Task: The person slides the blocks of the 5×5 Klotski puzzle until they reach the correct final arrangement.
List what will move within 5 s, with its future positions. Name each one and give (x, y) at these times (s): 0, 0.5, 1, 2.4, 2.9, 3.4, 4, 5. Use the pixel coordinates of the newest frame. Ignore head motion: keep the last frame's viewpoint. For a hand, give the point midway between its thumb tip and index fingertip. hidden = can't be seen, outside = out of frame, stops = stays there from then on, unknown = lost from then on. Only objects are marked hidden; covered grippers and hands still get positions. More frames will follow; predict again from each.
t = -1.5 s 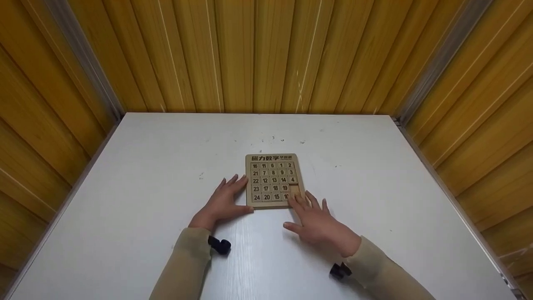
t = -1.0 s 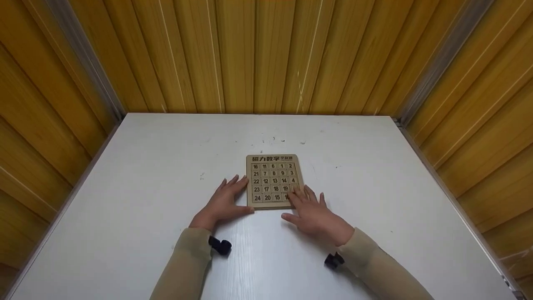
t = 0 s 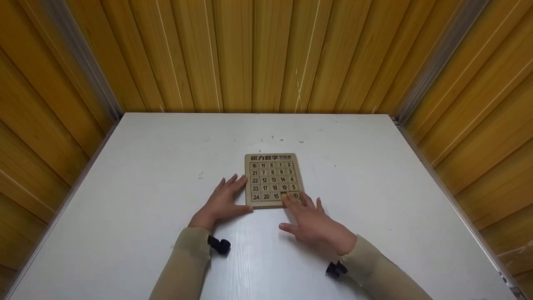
right hand: (285, 214) (273, 214) (277, 214) (253, 218) (265, 216) (254, 207) (255, 216) (257, 200)

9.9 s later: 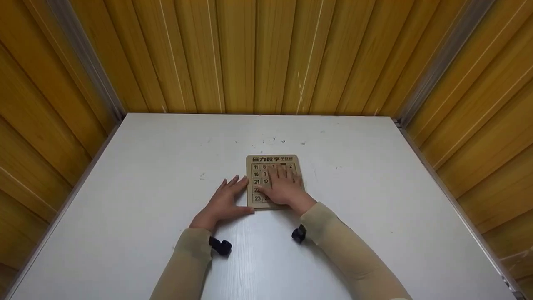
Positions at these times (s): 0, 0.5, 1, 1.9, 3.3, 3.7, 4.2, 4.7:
right hand: (269, 177) (277, 176) (277, 178) (283, 182) (286, 199) (286, 198) (289, 209) (283, 210)

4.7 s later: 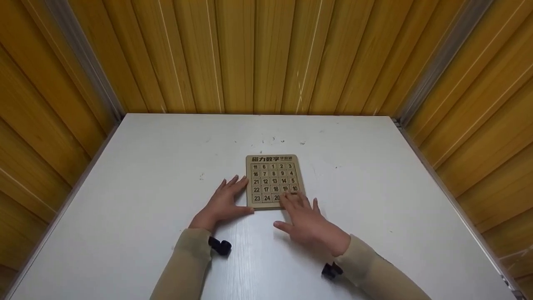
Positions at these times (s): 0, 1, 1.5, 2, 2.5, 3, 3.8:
right hand: (282, 210) (271, 216) (278, 216) unknown

